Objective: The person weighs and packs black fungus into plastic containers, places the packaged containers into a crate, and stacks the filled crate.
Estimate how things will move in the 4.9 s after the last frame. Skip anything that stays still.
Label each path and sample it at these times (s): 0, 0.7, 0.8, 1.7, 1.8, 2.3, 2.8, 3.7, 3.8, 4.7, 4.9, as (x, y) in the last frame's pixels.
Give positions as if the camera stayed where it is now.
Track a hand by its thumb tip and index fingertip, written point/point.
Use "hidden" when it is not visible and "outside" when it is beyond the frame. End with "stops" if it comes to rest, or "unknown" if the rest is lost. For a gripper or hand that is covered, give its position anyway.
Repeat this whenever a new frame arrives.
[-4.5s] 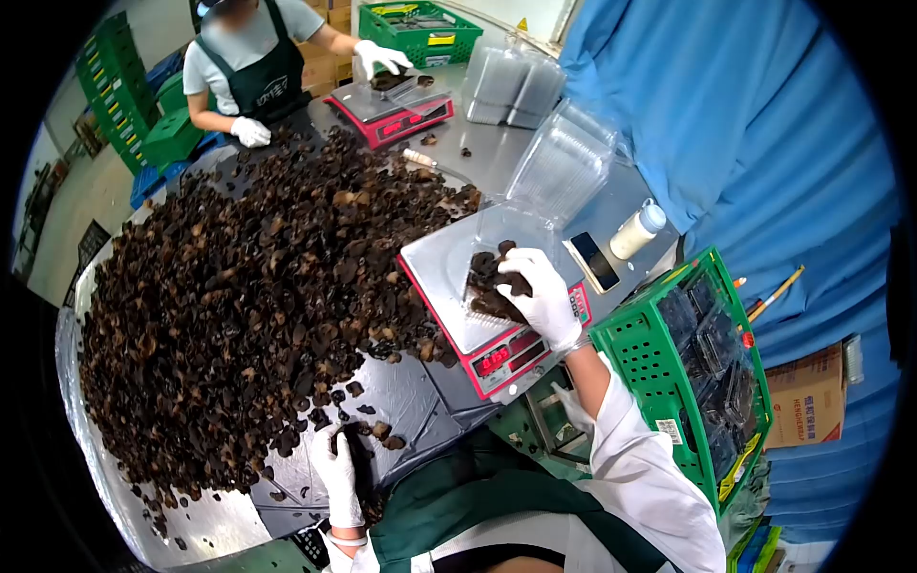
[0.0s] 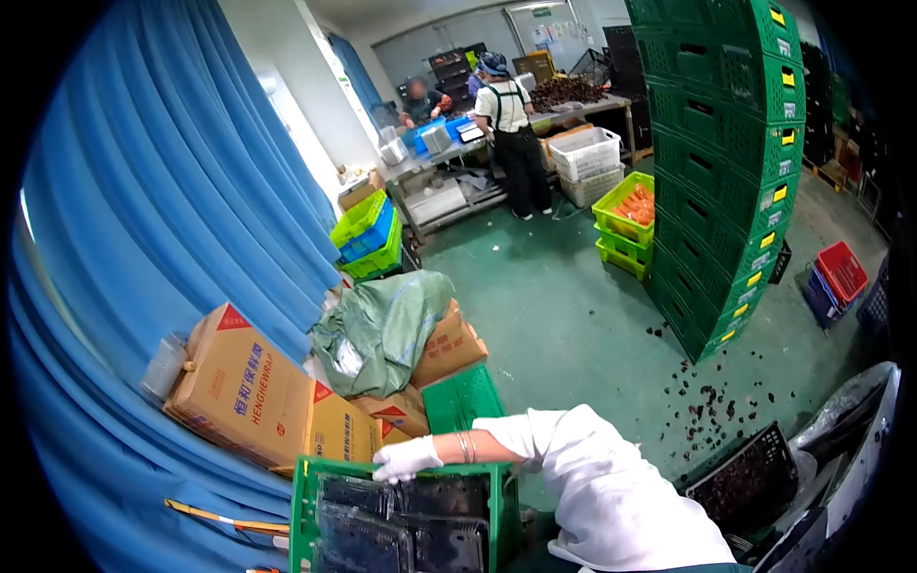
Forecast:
green crate of packed fungus containers: hidden hidden (492, 324) (546, 215) (558, 213) (597, 246) (613, 306) (640, 328) stops

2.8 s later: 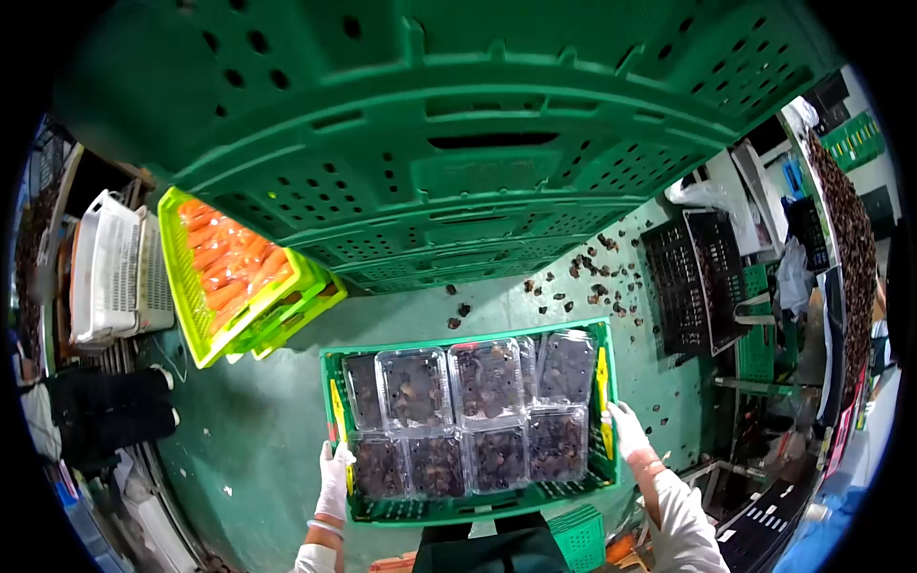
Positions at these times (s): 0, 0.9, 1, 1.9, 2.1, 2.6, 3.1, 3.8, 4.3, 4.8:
green crate of packed fungus containers: (470, 423) (462, 343) stops
clear container filled with black fungus: (557, 446) (557, 446) (557, 446) (557, 446) (557, 446) (524, 356) (541, 359) (541, 359) (541, 359) hidden
left hand: (341, 442)/(338, 440) (370, 351)/(366, 352) (378, 361)/(366, 352) (449, 528)/(445, 521) (498, 548)/(474, 536) (490, 547)/(471, 533) (486, 534)/(467, 522) outside unknown
right hand: (609, 404)/(605, 402) (558, 321)/(564, 321) (548, 329)/(556, 320) (580, 448)/(583, 446) (560, 400)/(569, 401) (527, 377)/(541, 373) (537, 373)/(542, 370) (545, 500)/(549, 485) unknown

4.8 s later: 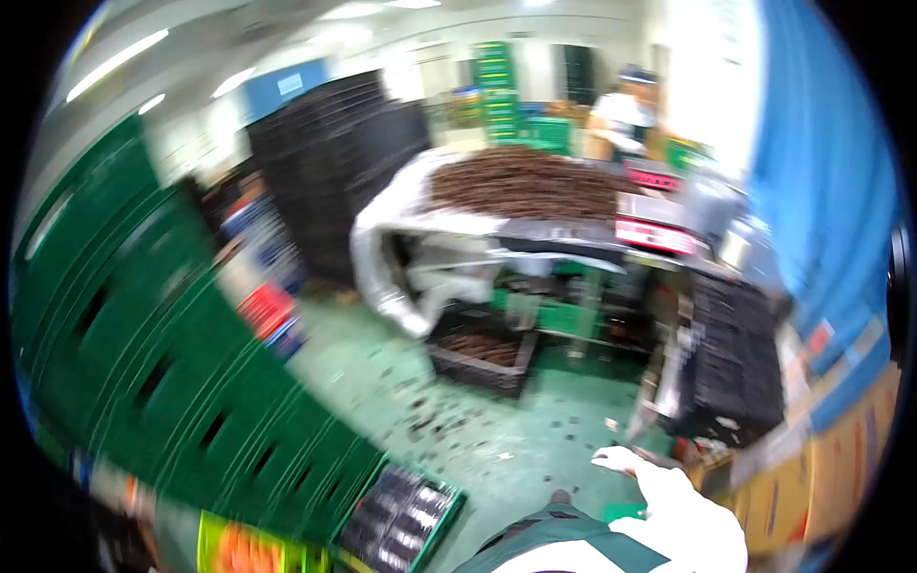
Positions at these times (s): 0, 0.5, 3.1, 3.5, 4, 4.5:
empty green folding crate: (625, 513) (625, 513) (656, 554) (694, 520) (763, 400) (738, 320)
left hand: (450, 568)/(449, 567) (555, 419)/(553, 416) (717, 406)/(733, 389) (727, 421)/(736, 405) (555, 425)/(556, 421) (539, 340)/(537, 343)
right hand: (591, 465)/(594, 460) (643, 466)/(643, 470) (622, 569)/(631, 566) (645, 570)/(665, 570) (748, 467)/(779, 448) (746, 338)/(768, 326)

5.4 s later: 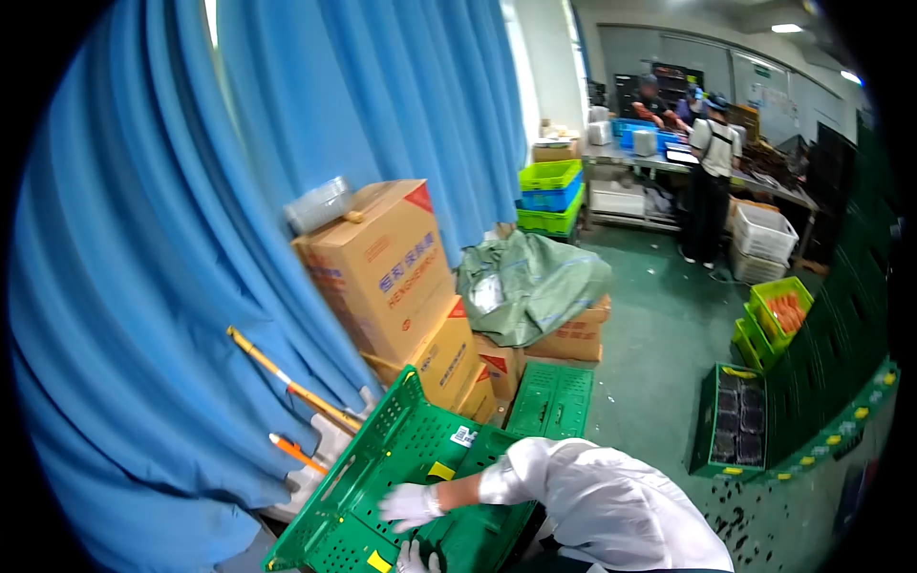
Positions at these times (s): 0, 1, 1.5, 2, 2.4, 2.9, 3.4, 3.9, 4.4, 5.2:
empty green folding crate: (408, 494) (426, 501) (427, 506) (429, 511) (425, 509) (392, 538) (366, 571) outside outside outside
left hand: (432, 555)/(415, 544) outside/(455, 570) unknown
right hand: (399, 533)/(388, 517) (482, 524)/(469, 518) unknown

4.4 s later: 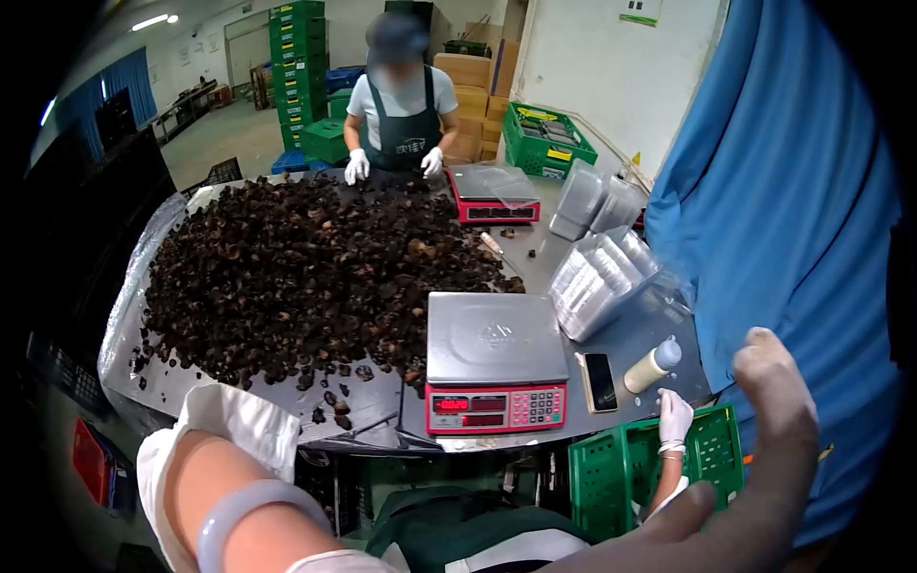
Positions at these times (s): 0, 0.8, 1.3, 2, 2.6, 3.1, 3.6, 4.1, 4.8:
empty green folding crate: (656, 473) (611, 457) stops
empty clear clamshell container: (596, 284) (598, 283) (605, 285) (483, 331) (494, 329) stops
left hand: (499, 484)/(495, 462) (169, 461)/(180, 437) outside/(135, 552) (304, 441)/(285, 420) (314, 389)/(312, 374) (315, 361)/(317, 342) (315, 364)/(308, 336) (309, 399)/(306, 375) (311, 400)/(313, 389)
right hand: (666, 422)/(667, 413) (601, 290)/(610, 282) (638, 259)/(641, 272) (420, 389)/(418, 345) (361, 404)/(356, 373) (341, 347)/(329, 337) (339, 362)/(331, 328) (343, 384)/(338, 371) (333, 368)/(334, 352)

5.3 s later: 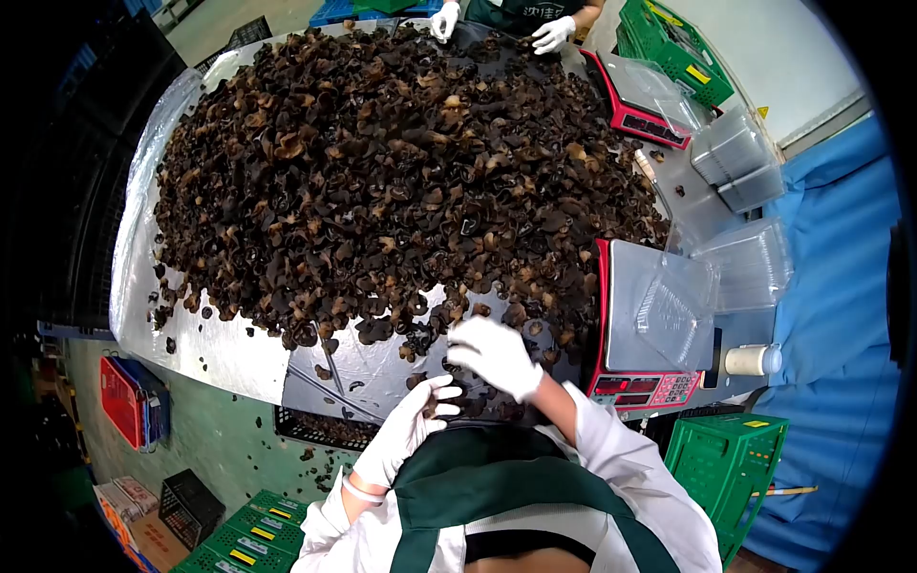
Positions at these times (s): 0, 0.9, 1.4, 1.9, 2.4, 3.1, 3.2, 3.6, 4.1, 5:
left hand: (426, 387)/(447, 381) (337, 433)/(323, 416) (428, 349)/(423, 323) (454, 376)/(445, 363) (403, 406)/(398, 397) (347, 419)/(350, 415) (371, 403)/(360, 394) (380, 410)/(371, 406) (347, 410)/(326, 393) (385, 344)/(383, 333)
right hand: (451, 357)/(454, 340) (511, 352)/(507, 336) (483, 345)/(479, 320) (486, 353)/(492, 342) (441, 371)/(440, 355) (440, 367)/(431, 354) (432, 338)/(422, 318) (431, 355)/(423, 340) (423, 339)/(422, 332) (515, 324)/(509, 309)

